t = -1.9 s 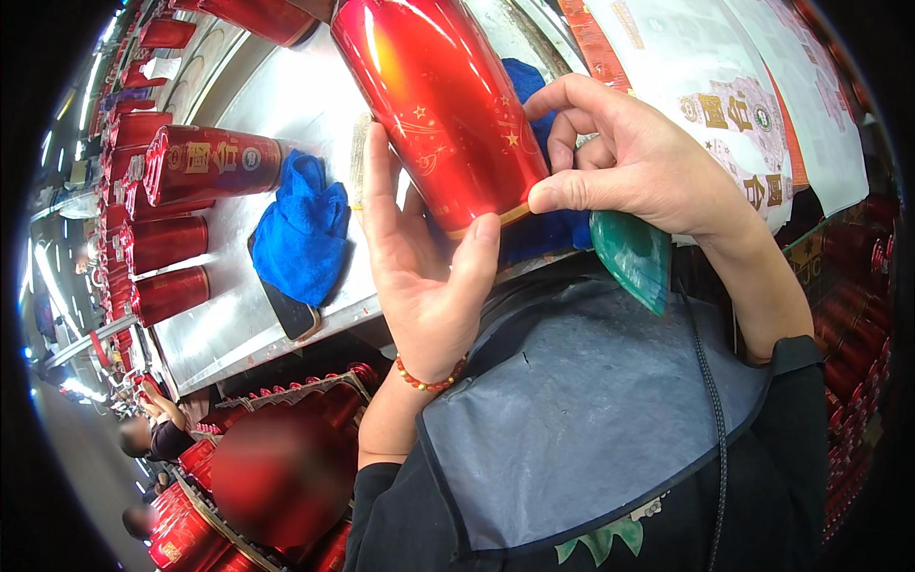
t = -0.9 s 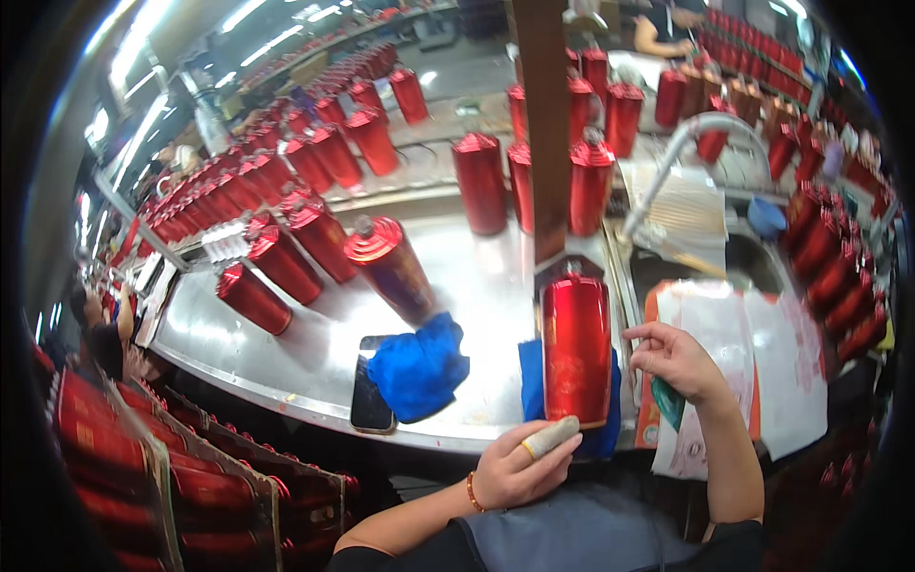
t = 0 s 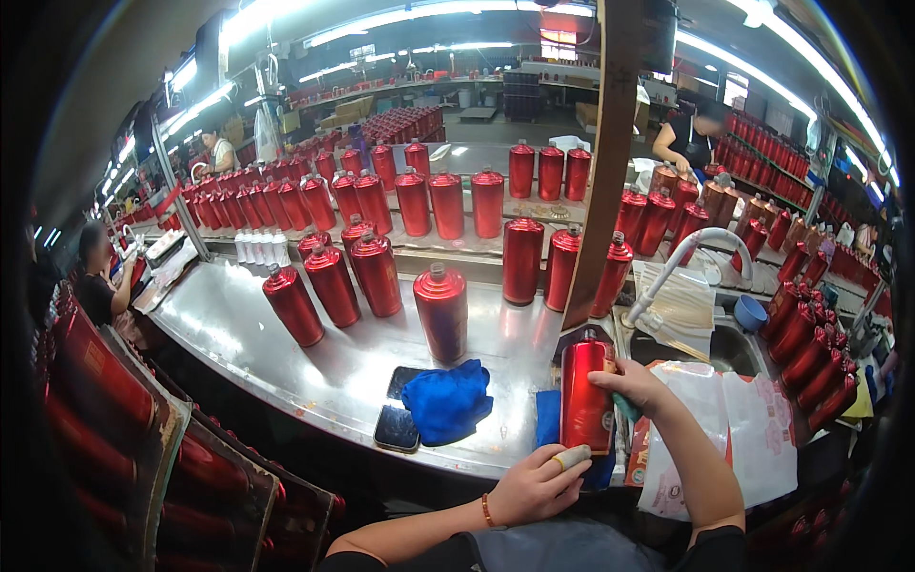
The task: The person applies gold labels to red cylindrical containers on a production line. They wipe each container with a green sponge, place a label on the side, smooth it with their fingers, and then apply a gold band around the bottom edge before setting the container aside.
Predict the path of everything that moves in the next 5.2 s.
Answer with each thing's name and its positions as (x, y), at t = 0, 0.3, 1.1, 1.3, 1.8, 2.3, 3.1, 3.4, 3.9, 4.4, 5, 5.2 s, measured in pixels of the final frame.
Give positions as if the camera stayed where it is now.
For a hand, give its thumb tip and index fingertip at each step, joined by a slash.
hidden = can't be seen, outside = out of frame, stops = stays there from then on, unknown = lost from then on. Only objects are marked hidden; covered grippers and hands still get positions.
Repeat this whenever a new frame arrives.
green scraper: (626, 406) (641, 399) (641, 394) (621, 402) (618, 405) (626, 384) (628, 402) (644, 395) (634, 396) (623, 399) (601, 401) (623, 395)
left hand: (576, 481)/(590, 460) (578, 482)/(591, 460) (578, 485)/(591, 459) (574, 483)/(590, 459) (571, 484)/(590, 462) (590, 475)/(608, 454) (554, 473)/(569, 460) (557, 473)/(572, 462) (558, 471)/(576, 461) (561, 471)/(579, 461) (579, 473)/(595, 459) (589, 469)/(607, 446)
right hand: (591, 374)/(589, 372) (611, 375)/(593, 371) (604, 367)/(595, 369) (586, 372)/(590, 360) (582, 373)/(585, 364) (583, 358)/(596, 360) (588, 378)/(587, 362) (608, 368)/(593, 375) (592, 372)/(586, 362) (581, 378)/(584, 363) (562, 373)/(586, 348) (585, 365)/(593, 349)

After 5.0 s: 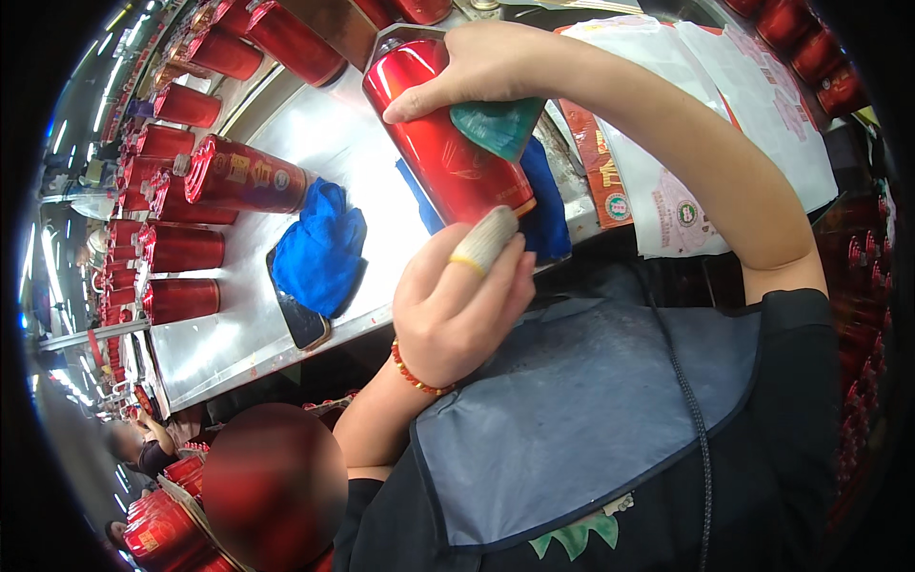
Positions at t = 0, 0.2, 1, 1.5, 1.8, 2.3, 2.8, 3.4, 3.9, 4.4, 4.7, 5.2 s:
red bottle with gold band: (448, 132) (442, 128) (451, 135) (449, 135) (452, 133) (453, 137) (456, 137) (453, 134) (386, 178) (823, 328) (840, 320) (848, 293)
green scraper: (497, 126) (522, 102) (523, 124) (523, 89) (526, 97) (528, 93) (539, 89) (505, 109) (495, 85) (830, 438) (839, 348) (851, 317)
left hand: (513, 258)/(518, 233) (528, 241)/(527, 202) (502, 261)/(506, 246) (506, 266)/(506, 246) (482, 249)/(475, 224) (501, 229)/(417, 173) (491, 263)/(432, 211) (497, 224)/(468, 158) (336, 281)/(325, 243) (639, 341)/(664, 234) (607, 332)/(633, 275) (602, 320)/(625, 275)
right hand: (390, 134)/(436, 69) (408, 103)/(445, 65) (412, 130)/(443, 69) (427, 96)/(443, 87) (415, 95)/(451, 76) (426, 97)/(448, 88) (443, 77)/(465, 94) (397, 75)/(441, 73) (414, 45)/(441, 83) (867, 350)/(867, 351) (859, 316)/(865, 328) (861, 280)/(870, 297)

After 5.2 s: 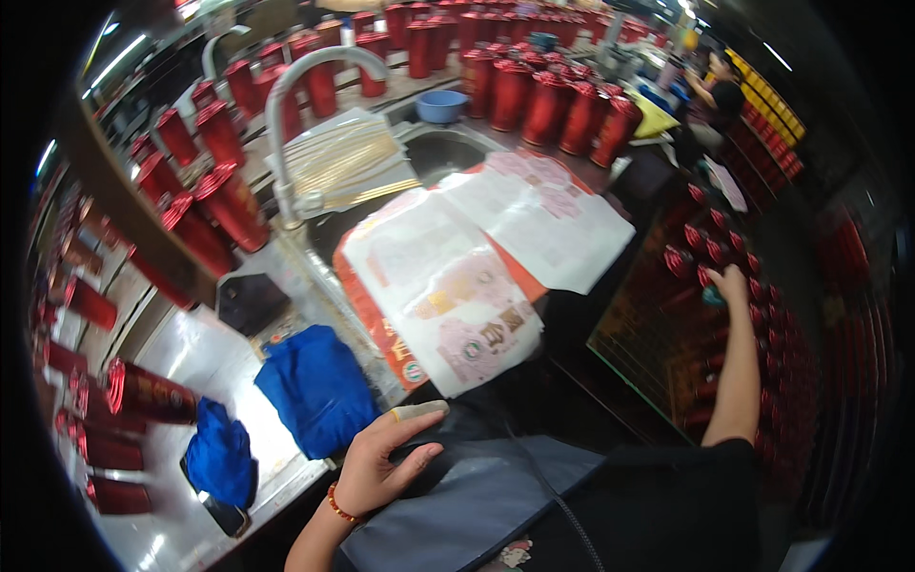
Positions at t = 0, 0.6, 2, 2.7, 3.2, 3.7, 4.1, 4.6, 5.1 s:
red bottle: hidden hidden hidden hidden (316, 346) (297, 370) (284, 364) stops
green scraper: (712, 296) (457, 66) hidden hidden (365, 240) (372, 341) (452, 259) (511, 315) (487, 274)
left hand: (435, 455)/(436, 417) (266, 465)/(279, 450) (255, 416)/(254, 399) (374, 342)/(288, 259) (306, 347)/(251, 322) (279, 356)/(266, 335) (260, 360)/(233, 335) (256, 365)/(234, 339) (264, 368)/(236, 342)
right hand: (703, 264)/(721, 267) (415, 29)/(426, 29) unknown

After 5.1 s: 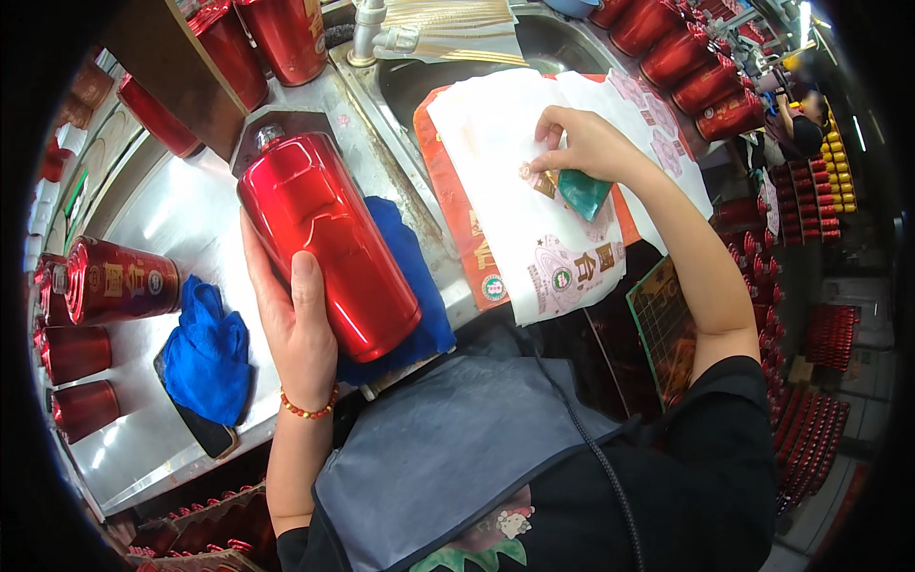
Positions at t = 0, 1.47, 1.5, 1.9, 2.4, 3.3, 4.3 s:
green scraper: (583, 193) (580, 52) (575, 54) (591, 44) (599, 203) (419, 233) (417, 233)
gold-lettered label: (546, 182) (552, 53) (547, 58) (552, 36) (91, 374) (301, 239) (308, 237)
left hand: (298, 250)/(256, 203) (296, 270)/(251, 226) (297, 271)/(251, 227) (309, 268)/(253, 217) (320, 238)/(278, 180) (381, 304)/(271, 229) (372, 302)/(271, 226)
right hand: (536, 171)/(543, 141) (553, 28)/(552, 29) (551, 35)/(551, 35) (562, 9)/(558, 10) (525, 96)/(481, 88) (333, 174)/(312, 171) (324, 175)/(306, 171)

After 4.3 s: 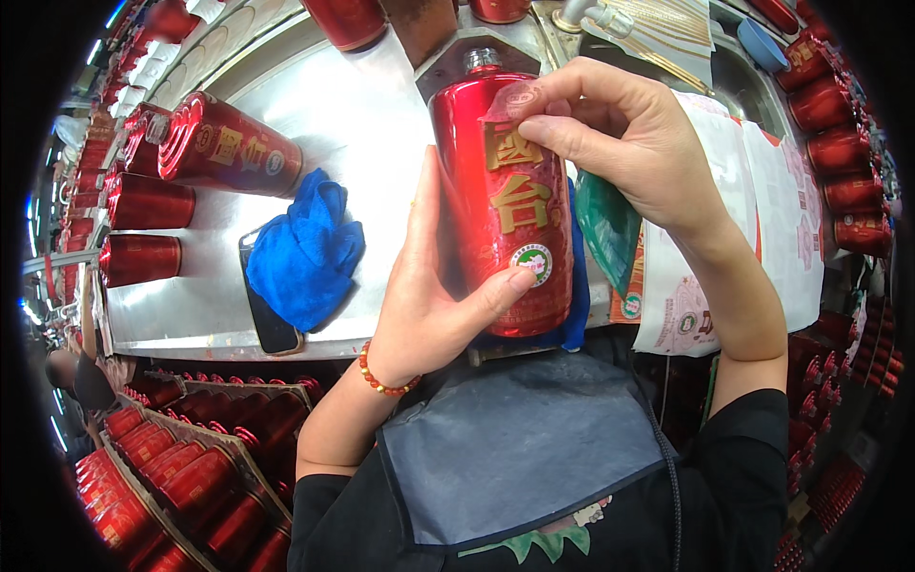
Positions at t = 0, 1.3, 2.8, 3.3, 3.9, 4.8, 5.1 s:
green scraper: (609, 229) (600, 206) (599, 203) (601, 213) (602, 219) (606, 186) (627, 182)
left hand: (528, 274)/(437, 152) (484, 135)/(443, 79) (466, 98)/(461, 79) (493, 113)/(459, 79) (449, 109)/(454, 77) (478, 101)/(469, 79) (451, 103)/(459, 79)
right hand: (534, 127)/(513, 114) (529, 99)/(531, 58) (519, 103)/(516, 67) (522, 116)/(517, 84) (515, 135)/(512, 83) (513, 92)/(509, 82) (541, 92)/(525, 90)

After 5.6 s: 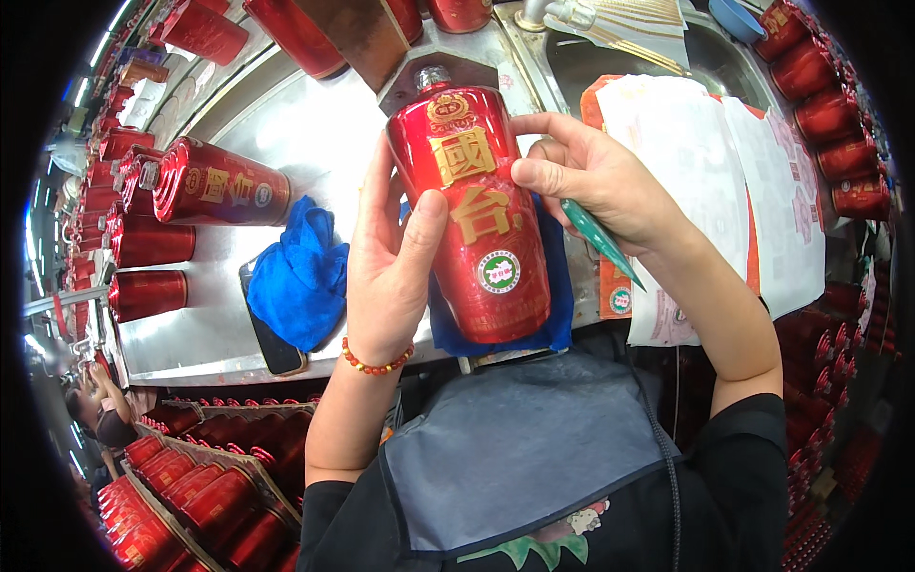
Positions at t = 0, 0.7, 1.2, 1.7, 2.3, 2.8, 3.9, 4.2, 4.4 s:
red bottle: (473, 212) (472, 206) (473, 208) (470, 209) (472, 210) (481, 208) stops
green scraper: (598, 240) (605, 342) (611, 329) (610, 324) (607, 295) (608, 302) (606, 235) (621, 201) (578, 324)
gold-lettered label: (476, 196) (478, 185) (477, 185) (473, 190) (478, 189) (493, 186) (481, 179) (495, 170) (493, 171)
left hand: (431, 193)/(390, 132) (458, 280)/(420, 210) (471, 282)/(427, 204) (452, 274)/(429, 208) (430, 259)/(423, 204) (437, 245)/(439, 196) (437, 243)/(445, 194) (472, 261)/(437, 191) (520, 322)/(418, 190)
right hand: (510, 163)/(499, 134) (532, 294)/(525, 202) (533, 273)/(519, 204) (534, 252)/(515, 209) (531, 210)/(512, 196) (529, 230)/(519, 191) (595, 231)/(589, 202) (614, 219)/(616, 189) (604, 306)/(589, 299)

